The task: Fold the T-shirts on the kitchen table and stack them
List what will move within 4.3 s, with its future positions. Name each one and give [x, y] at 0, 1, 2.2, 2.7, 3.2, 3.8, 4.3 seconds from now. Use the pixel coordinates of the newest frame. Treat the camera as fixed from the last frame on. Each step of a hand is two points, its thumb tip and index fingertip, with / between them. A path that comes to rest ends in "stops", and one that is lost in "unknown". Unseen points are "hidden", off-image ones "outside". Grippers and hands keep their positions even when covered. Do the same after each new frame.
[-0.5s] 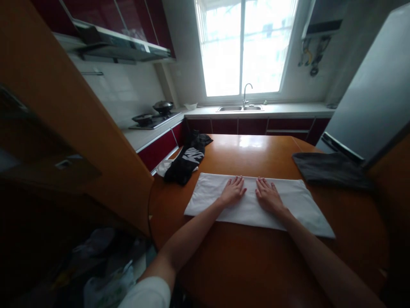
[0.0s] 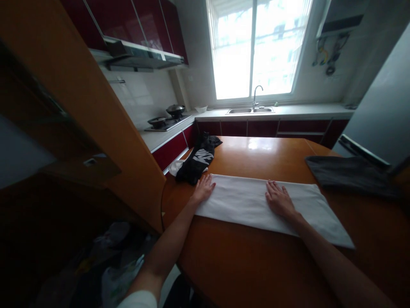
white T-shirt: [263, 204] [260, 203] [253, 202] [257, 201] [245, 196] [252, 200] [230, 194]
left hand: [214, 183]/[212, 175] [210, 187]/[206, 191] [211, 182]/[209, 174] [257, 190]/[259, 188] [294, 197]/[283, 178] [274, 182]/[274, 164] [218, 187]/[217, 175]
right hand: [268, 193]/[266, 183] [267, 192]/[266, 182] [317, 200]/[321, 199] [312, 193]/[309, 186] [288, 179]/[285, 182] [302, 174]/[296, 174] [242, 226]/[237, 205]

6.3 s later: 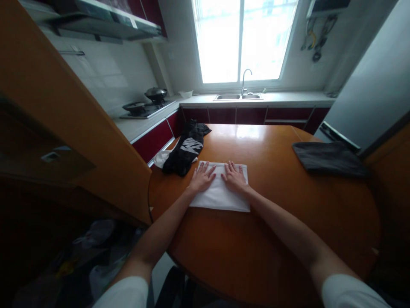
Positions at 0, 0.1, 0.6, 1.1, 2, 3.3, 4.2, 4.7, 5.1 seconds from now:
white T-shirt: [220, 187] [220, 187] [220, 187] [220, 187] [219, 185] [305, 163] [332, 146] [320, 152] [326, 154]
left hand: [215, 175]/[215, 166] [215, 174]/[215, 166] [215, 174]/[215, 165] [210, 171]/[205, 162] [204, 165]/[198, 161] [260, 146]/[254, 139] [305, 132]/[298, 132] [301, 139]/[292, 135] [328, 164]/[325, 157]
right hand: [222, 173]/[226, 164] [231, 171]/[236, 162] [216, 192]/[215, 180] [237, 199]/[240, 185] [248, 185]/[243, 180] [344, 158]/[336, 157] [346, 127]/[350, 129] [336, 139]/[340, 137] [327, 140]/[331, 139]

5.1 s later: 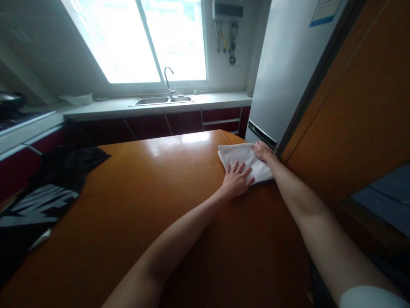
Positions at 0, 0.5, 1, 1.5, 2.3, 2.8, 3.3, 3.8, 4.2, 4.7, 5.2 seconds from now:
black Nike T-shirt: [45, 201] [45, 201] [45, 201] [45, 201] [74, 203] [135, 214] [193, 260] [205, 263] [190, 262] [185, 263] [181, 225]
left hand: [256, 180]/[252, 169] [204, 193]/[203, 181] [133, 237]/[136, 220] [124, 248]/[128, 233] [47, 251]/[57, 239] [88, 249]/[99, 230] [110, 253]/[122, 236] [89, 265]/[112, 252] [80, 249]/[83, 241] [47, 291]/[69, 259] [11, 235]/[21, 218]
right hand: [253, 146]/[256, 143] [219, 168]/[215, 158] [163, 220]/[169, 206] [167, 225]/[170, 211] [168, 226]/[170, 213] [125, 270]/[126, 244] [150, 256]/[155, 251] [179, 228]/[178, 218] [201, 203]/[206, 193] [195, 204]/[197, 189] [200, 159]/[202, 157]

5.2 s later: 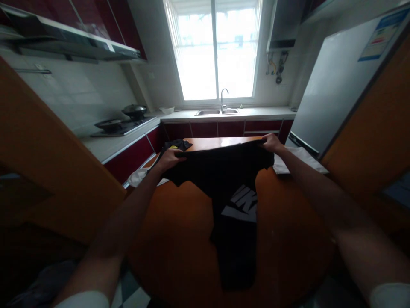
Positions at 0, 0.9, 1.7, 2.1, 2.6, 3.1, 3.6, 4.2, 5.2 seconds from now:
black Nike T-shirt: [232, 192] [230, 155] [229, 190] [230, 145] [224, 156] [227, 163] [228, 176] [229, 199] [231, 206]
left hand: [188, 159]/[186, 155] [180, 138]/[182, 138] [182, 189]/[192, 182] [190, 130]/[189, 134] [187, 170]/[191, 166] [199, 181]/[200, 174] [191, 183]/[194, 182] [190, 202]/[186, 192] [210, 175]/[208, 169]
right hand: [259, 145]/[259, 144] [276, 121]/[272, 119] [275, 182]/[266, 180] [256, 125]/[256, 122] [262, 165]/[256, 163] [251, 183]/[247, 178] [261, 183]/[257, 185] [273, 199]/[276, 192] [255, 157]/[255, 158]

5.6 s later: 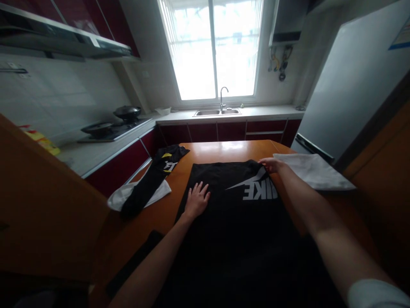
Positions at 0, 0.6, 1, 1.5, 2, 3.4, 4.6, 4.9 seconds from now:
black Nike T-shirt: [236, 230] [234, 220] [234, 220] [234, 220] [234, 220] [234, 220] [238, 224] [238, 231]
left hand: [209, 193]/[208, 185] [206, 176]/[205, 170] [204, 169]/[200, 164] [213, 172]/[212, 164] [222, 203]/[223, 189] [227, 248]/[225, 224] [139, 255]/[131, 260] [141, 247]/[139, 241]

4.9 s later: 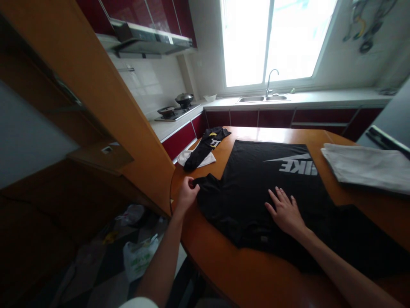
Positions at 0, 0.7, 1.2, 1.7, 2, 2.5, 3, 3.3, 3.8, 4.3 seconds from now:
left hand: [198, 185]/[197, 181] [233, 185]/[238, 183] [235, 190]/[239, 179] [238, 193]/[237, 180] [238, 193]/[236, 181] [226, 187]/[231, 177] [237, 206]/[241, 188] unknown

